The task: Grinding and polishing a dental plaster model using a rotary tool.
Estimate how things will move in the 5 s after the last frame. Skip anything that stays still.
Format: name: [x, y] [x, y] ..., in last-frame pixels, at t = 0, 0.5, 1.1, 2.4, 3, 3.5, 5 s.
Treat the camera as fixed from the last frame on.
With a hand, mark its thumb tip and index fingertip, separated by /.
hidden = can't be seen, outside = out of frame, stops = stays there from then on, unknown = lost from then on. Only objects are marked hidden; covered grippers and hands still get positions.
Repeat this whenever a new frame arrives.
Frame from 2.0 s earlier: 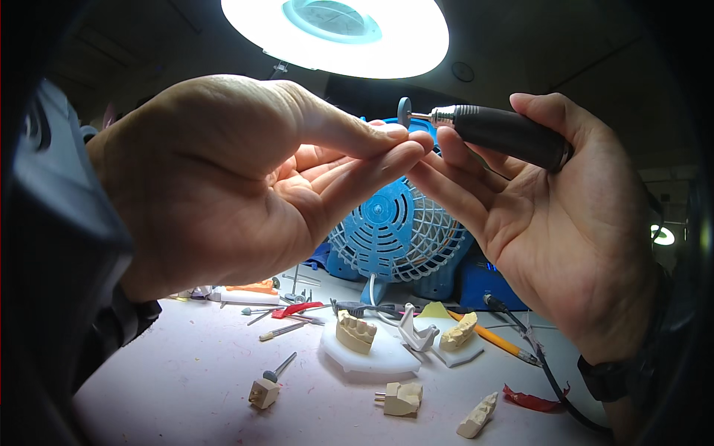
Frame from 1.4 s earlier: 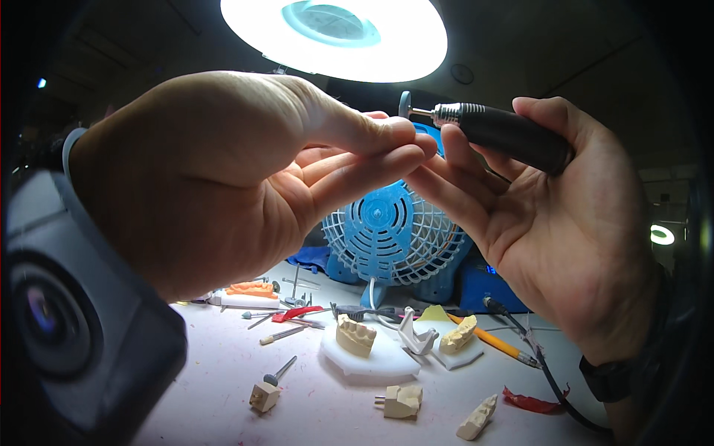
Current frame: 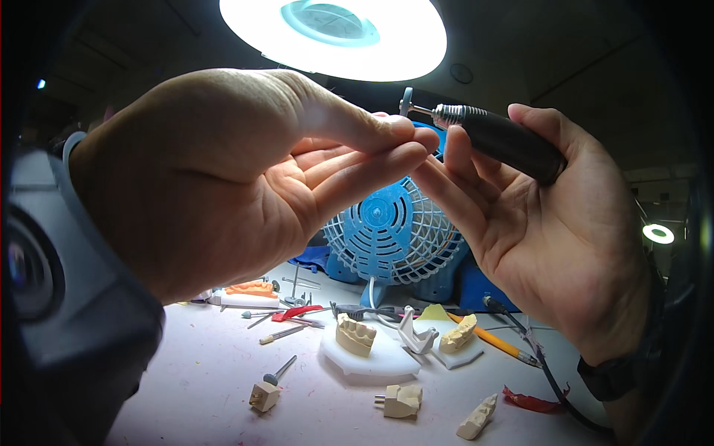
dark rotary handpiece with polishing wheel: [502, 138] [505, 140] [504, 140] [503, 145] [497, 161] [496, 163] [541, 187]
left hand: [359, 120]/[350, 136] [374, 116]/[365, 131] [368, 112]/[369, 132] [369, 113]/[406, 120] [366, 116]/[401, 132] [367, 126]/[398, 141] [262, 385]/[286, 377]
right hand: [518, 106]/[457, 134] [516, 116]/[461, 142] [528, 118]/[485, 141] [514, 113]/[459, 148] [508, 141]/[461, 167] [509, 141]/[458, 167] [457, 205]/[443, 192]

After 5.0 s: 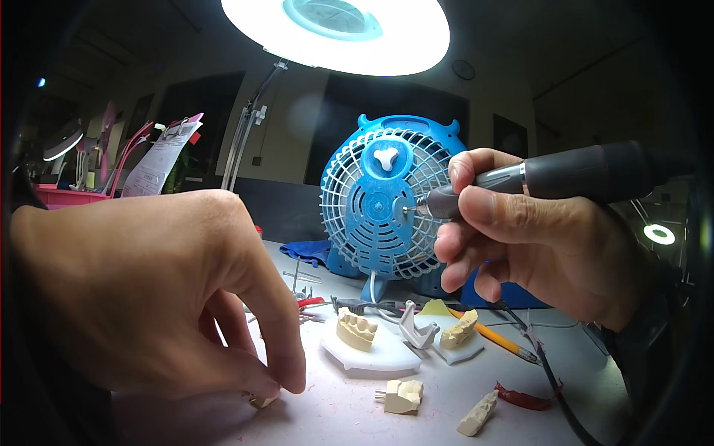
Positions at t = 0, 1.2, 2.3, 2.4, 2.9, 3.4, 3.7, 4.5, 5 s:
dark rotary handpiece with polishing wheel: [552, 177] [557, 147] [559, 148] [559, 149] [564, 145] [561, 151] [558, 154] [554, 160] [553, 161]
small plaster tooth die with pins: [263, 398] [431, 187] [433, 183] [432, 183] [421, 184] [416, 192] [417, 193] [412, 200] [410, 204]
left hand: [256, 384]/[281, 376] [404, 157]/[385, 149] [398, 153]/[396, 168] [401, 152]/[399, 168] [416, 162]/[407, 179] [420, 172]/[412, 194] [402, 167]/[403, 190] [395, 177]/[398, 200] [414, 183]/[395, 210]
right hand: [465, 194]/[449, 182] [449, 166]/[441, 149] [469, 176]/[450, 150] [464, 176]/[452, 151] [424, 161]/[453, 133] [406, 157]/[441, 136] [426, 173]/[444, 153] [421, 165]/[438, 151] [416, 167]/[430, 156]

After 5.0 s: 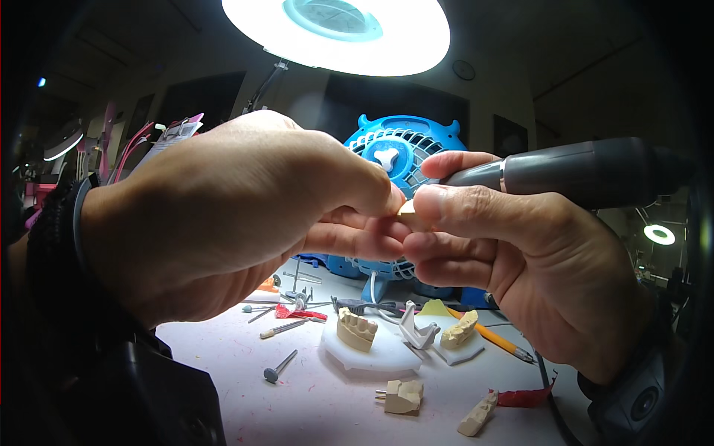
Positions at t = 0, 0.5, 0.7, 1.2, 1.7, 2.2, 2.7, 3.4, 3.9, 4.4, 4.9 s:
dark rotary handpiece with polishing wheel: [541, 173] [540, 175] [539, 175] [546, 166] [551, 161] [552, 161] [557, 147] [533, 104] [531, 106] [524, 106] [534, 114]
small plaster tooth die with pins: [408, 212] [408, 214] [404, 217] [419, 204] [424, 195] [432, 186] [456, 158] hidden hidden hidden hidden
left hand: [412, 193]/[394, 216] [418, 192]/[392, 219] [411, 197]/[390, 219] [387, 175]/[393, 199] [395, 171]/[403, 193] [410, 161]/[409, 178] [457, 166]/[431, 168] [379, 56]/[413, 71] [398, 55]/[435, 72] [437, 82]/[453, 95] [417, 81]/[424, 94]
right hand: [415, 182]/[427, 166] [400, 188]/[425, 170] [391, 185]/[422, 171] [446, 155]/[422, 155] [448, 162]/[445, 153] [473, 162]/[441, 165] [489, 127]/[435, 136] [551, 79]/[496, 98] [550, 89]/[513, 116] [539, 88]/[507, 117] [549, 98]/[514, 124]

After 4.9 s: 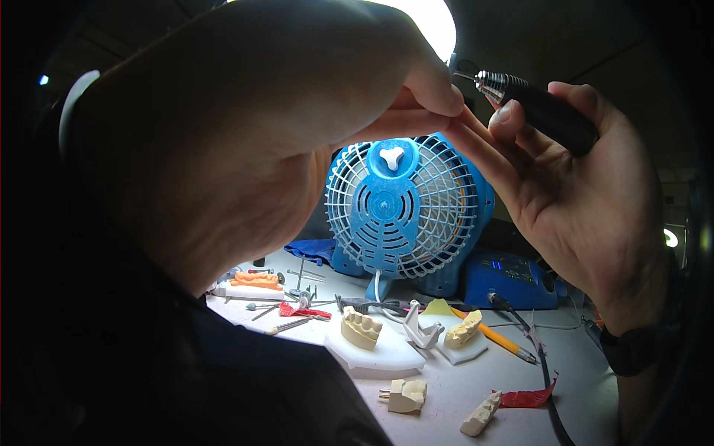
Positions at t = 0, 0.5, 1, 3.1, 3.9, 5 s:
dark rotary handpiece with polishing wheel: [540, 109] [540, 119] [541, 130] [576, 144] [578, 150] [571, 206]
small plaster tooth die with pins: hidden hidden hidden [488, 168] [491, 177] [473, 230]
tiny dental crown: hidden hidden [418, 113] [467, 170] [472, 175] hidden
left hand: [421, 71]/[429, 86] [488, 119]/[454, 94] [420, 113]/[393, 112] [449, 158]/[520, 182] [463, 154]/[510, 193] [450, 217]/[446, 231]
right hand: [555, 93]/[520, 119] [556, 95]/[514, 113] [555, 116]/[506, 132] [515, 152]/[493, 156] [530, 154]/[507, 160] [485, 184]/[482, 152]

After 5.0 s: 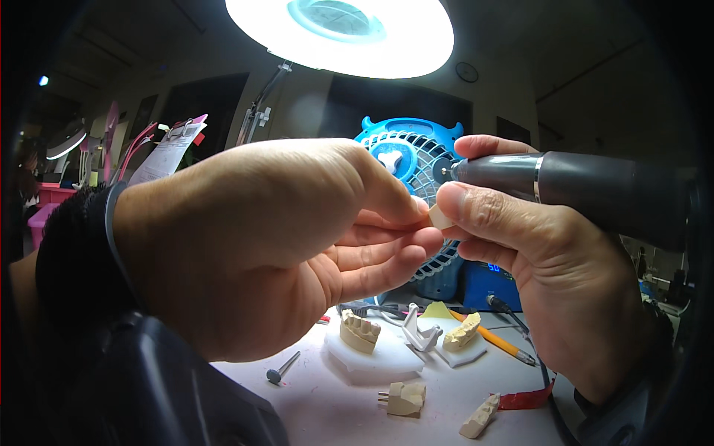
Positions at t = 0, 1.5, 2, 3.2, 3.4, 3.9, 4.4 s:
dark rotary handpiece with polishing wheel: [558, 181] [547, 187] [564, 154] [581, 154] [579, 157] [576, 158] [560, 184]
small plaster tooth die with pins: [441, 216] [422, 239] [445, 197] [461, 181] [463, 182] [457, 187] [441, 229]
left hand: [415, 203]/[416, 220] [403, 233]/[402, 252] [443, 189]/[424, 212] [511, 153]/[480, 194] [477, 163]/[446, 197] [459, 169]/[427, 201] [417, 205]/[398, 201]
right hand: [437, 151]/[449, 127] [408, 202]/[443, 163] [460, 170]/[464, 136] [470, 142]/[467, 137] [475, 145]/[468, 150] [470, 151]/[469, 146] [456, 206]/[456, 198]

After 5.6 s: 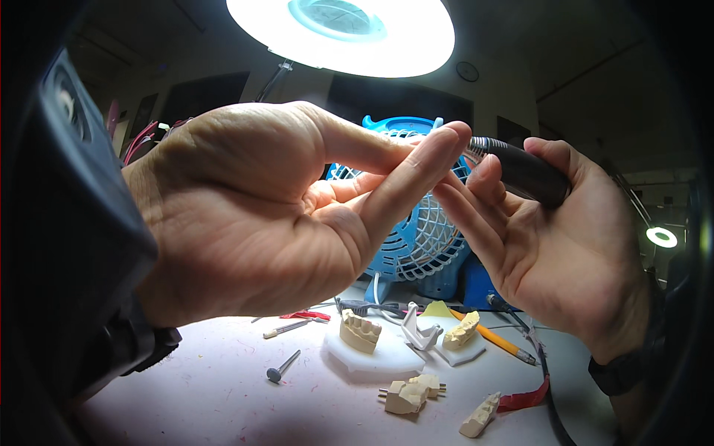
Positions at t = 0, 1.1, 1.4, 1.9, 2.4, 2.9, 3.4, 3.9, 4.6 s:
dark rotary handpiece with polishing wheel: [520, 171] [520, 177] [516, 177] [524, 164] [520, 163] [520, 162] [521, 156] stops
tiny dental crown: hidden hidden hidden [433, 147] [431, 145] [429, 142] [427, 140] [422, 137] hidden
left hand: [393, 131]/[437, 138] [397, 135]/[441, 151] [400, 133]/[443, 150] [408, 131]/[419, 150] [400, 126]/[403, 144] [398, 126]/[400, 136] [390, 127]/[391, 134] [380, 132]/[380, 139] [388, 126]/[399, 142]
right hand: [524, 142]/[473, 159] [518, 156]/[479, 164] [515, 149]/[476, 157] [529, 146]/[484, 164] [527, 146]/[493, 170] [534, 142]/[498, 162] [529, 137]/[484, 161] [526, 139]/[481, 157] [531, 134]/[481, 156]

